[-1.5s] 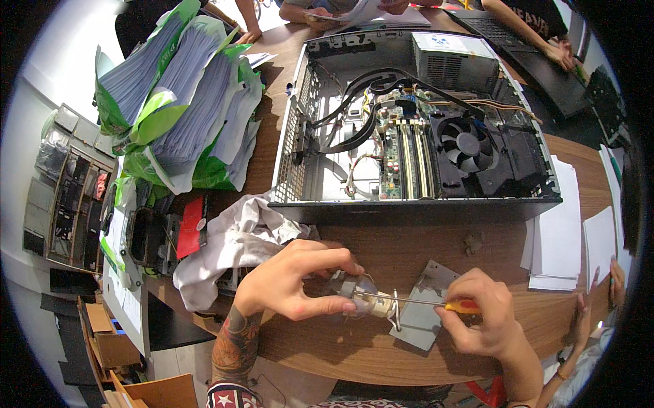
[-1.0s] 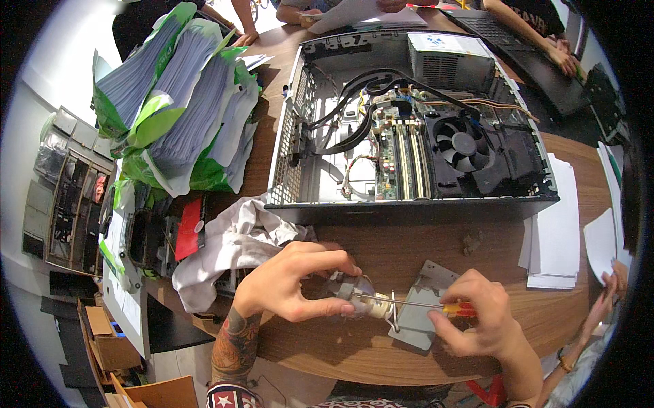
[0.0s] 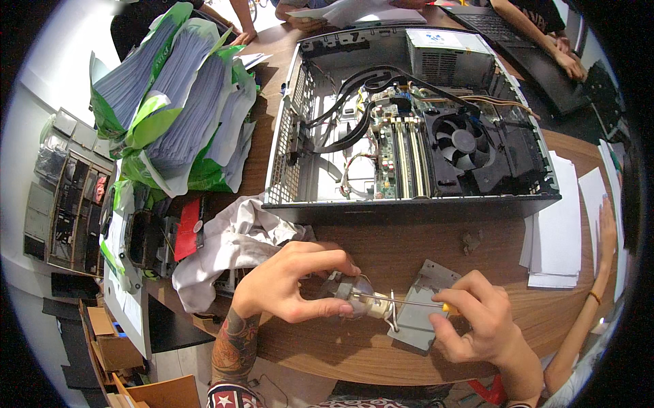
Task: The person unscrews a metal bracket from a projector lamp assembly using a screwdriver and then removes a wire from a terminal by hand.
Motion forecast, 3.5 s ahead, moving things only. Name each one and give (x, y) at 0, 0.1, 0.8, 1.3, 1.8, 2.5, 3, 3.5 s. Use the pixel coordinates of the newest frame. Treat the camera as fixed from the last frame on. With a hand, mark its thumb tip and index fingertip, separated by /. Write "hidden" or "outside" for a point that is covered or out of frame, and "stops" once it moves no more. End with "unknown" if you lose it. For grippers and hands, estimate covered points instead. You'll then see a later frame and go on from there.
yellow and red handled screwdriver: (429, 305) (430, 303) (430, 301) (429, 306) (427, 306) (425, 304) (430, 302) (466, 267)
left hand: (348, 315)/(351, 277) (348, 315)/(351, 278) (348, 315)/(350, 278) (349, 314)/(351, 276) (349, 313)/(351, 277) (344, 310)/(352, 285) (346, 300)/(351, 289) (371, 293)/(374, 284)
right hand: (434, 312)/(440, 301) (434, 310)/(441, 300) (435, 310)/(445, 297) (432, 316)/(441, 304) (437, 310)/(440, 302) (439, 311)/(438, 301) (444, 307)/(445, 298) (476, 272)/(486, 267)

